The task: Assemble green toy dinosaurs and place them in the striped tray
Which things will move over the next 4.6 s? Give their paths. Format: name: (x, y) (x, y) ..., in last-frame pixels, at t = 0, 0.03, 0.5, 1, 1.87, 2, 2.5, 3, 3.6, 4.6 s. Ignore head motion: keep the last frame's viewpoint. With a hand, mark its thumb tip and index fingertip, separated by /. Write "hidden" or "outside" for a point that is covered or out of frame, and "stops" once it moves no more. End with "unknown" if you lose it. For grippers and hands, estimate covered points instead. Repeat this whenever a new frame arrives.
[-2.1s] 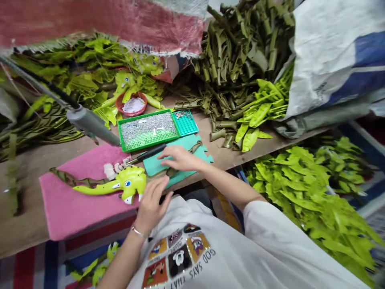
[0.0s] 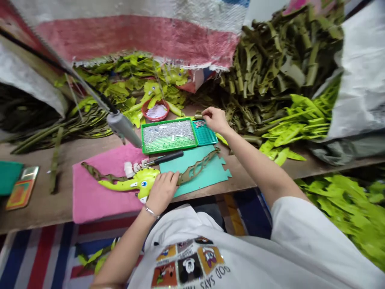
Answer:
curved lime-green plastic cover: (222, 140) (222, 140) (222, 140) (222, 140) (222, 140) (222, 140) (222, 140) (222, 140) (231, 128) (188, 182)
curved lime-green plastic cover: (176, 110) (176, 110) (174, 106) (231, 111) (191, 170) (191, 168) (194, 176) (200, 172) (197, 178) hidden
left hand: (175, 185)/(178, 174) (175, 185)/(177, 174) (180, 186)/(178, 178) (178, 181)/(178, 171) (183, 193)/(185, 164) (184, 198)/(181, 160) (184, 187)/(184, 163) (181, 186)/(184, 171) (188, 176)/(186, 183) (188, 169)/(186, 183)
right hand: (204, 117)/(200, 116) (200, 115)/(195, 114) (177, 111)/(180, 109) (230, 125)/(230, 115) (190, 190)/(186, 170) (189, 189)/(186, 167) (184, 189)/(189, 175) (197, 176)/(199, 169) (224, 139)/(229, 129) (193, 184)/(187, 175)

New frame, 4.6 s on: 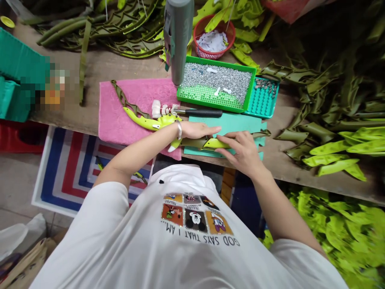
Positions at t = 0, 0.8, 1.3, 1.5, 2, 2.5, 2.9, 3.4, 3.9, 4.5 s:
green toy dinosaur bow with olive wings: (168, 126) (168, 126) (168, 124) (168, 125) (168, 125) (167, 124) (166, 124) (166, 123) (167, 124) (171, 109)
curved lime-green plastic cover: (217, 144) (214, 146) (224, 144) (224, 143) (223, 141) (224, 141) (223, 142) (224, 141) (220, 142) hidden
left hand: (223, 131)/(210, 145) (220, 145)/(208, 150) (210, 151)/(205, 146) (211, 151)/(206, 146) (211, 151)/(207, 144) (212, 151)/(208, 143) (211, 151)/(207, 144) (212, 151)/(207, 143) (199, 149)/(210, 133) (214, 129)/(226, 113)
right hand: (218, 148)/(216, 137) (214, 150)/(212, 141) (242, 143)/(244, 142) (242, 140)/(241, 144) (244, 137)/(238, 143) (245, 137)/(239, 141) (242, 136)/(238, 143) (248, 134)/(238, 140) (244, 136)/(242, 141) (214, 132)/(210, 125)

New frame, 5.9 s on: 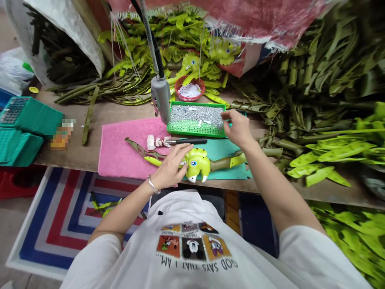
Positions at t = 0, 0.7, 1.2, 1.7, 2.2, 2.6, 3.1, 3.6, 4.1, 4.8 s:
left hand: (184, 163)/(194, 147) (203, 113)/(207, 111) (192, 135)/(200, 131) (181, 165)/(191, 163) (180, 168)/(190, 165) (173, 171)/(181, 164) (166, 170)/(176, 161) (156, 174)/(165, 163) (154, 174)/(162, 163) (166, 171)/(176, 162)
right hand: (225, 123)/(218, 117) (208, 118)/(205, 110) (203, 138)/(205, 129) (205, 157)/(207, 150) (192, 170)/(193, 165) (189, 167)/(192, 164) (181, 172)/(181, 170) (176, 168)/(177, 166) (170, 171)/(169, 170) (195, 179)/(195, 181)

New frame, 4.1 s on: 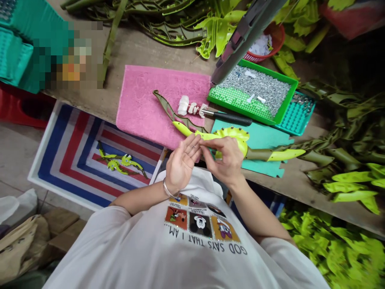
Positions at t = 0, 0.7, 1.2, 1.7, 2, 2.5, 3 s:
curved lime-green plastic cover: (286, 155) (286, 155) (286, 155) (286, 155) (286, 155) (282, 153) (296, 152)
left hand: (181, 142)/(194, 132) (196, 143)/(209, 136) (194, 142)/(210, 135) (165, 137)/(166, 123) (165, 129)/(165, 120) (188, 132)/(181, 127) (204, 134)/(186, 130)
right hand: (204, 144)/(205, 143) (224, 160)/(229, 163) (221, 159)/(225, 157) (188, 134)/(190, 130) (181, 125)/(180, 121) (229, 88)/(246, 76) unknown

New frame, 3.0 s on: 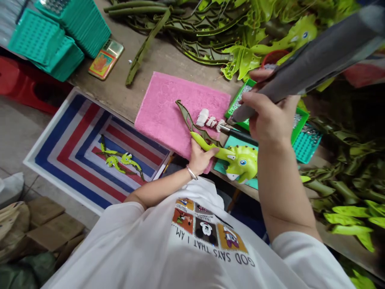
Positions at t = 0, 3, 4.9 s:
green toy dinosaur bow with olive wings: (242, 162) (259, 164) (253, 165)
gray electric screwdriver: hidden (379, 178) outside
left hand: (221, 147)/(202, 140) (224, 148)/(201, 137) (241, 181)/(231, 168)

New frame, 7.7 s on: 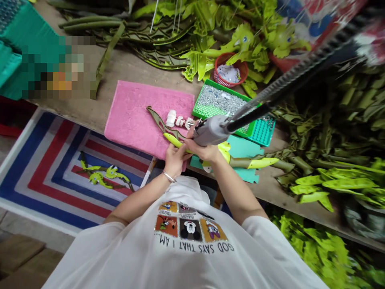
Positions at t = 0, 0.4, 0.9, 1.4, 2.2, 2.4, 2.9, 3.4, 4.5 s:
green toy dinosaur bow with olive wings: (215, 154) (211, 151) (207, 146) (202, 144) (200, 146) (200, 145) (199, 146) (186, 138) (184, 142)
curved lime-green plastic cover: (262, 163) (254, 160) (245, 157) (240, 156) hidden hidden hidden (231, 153) (224, 156)
gray electric screwdriver: hidden (339, 121) (281, 102) (271, 99) (288, 162) (273, 165) (296, 153) (275, 98) (292, 148)
left hand: (191, 143)/(182, 143) (179, 138)/(170, 139) (207, 171)/(203, 135) (201, 165)/(206, 134) (208, 160)/(208, 134) (208, 158)/(208, 134) (204, 161)/(206, 134) (201, 161)/(197, 132) (212, 163)/(208, 143)

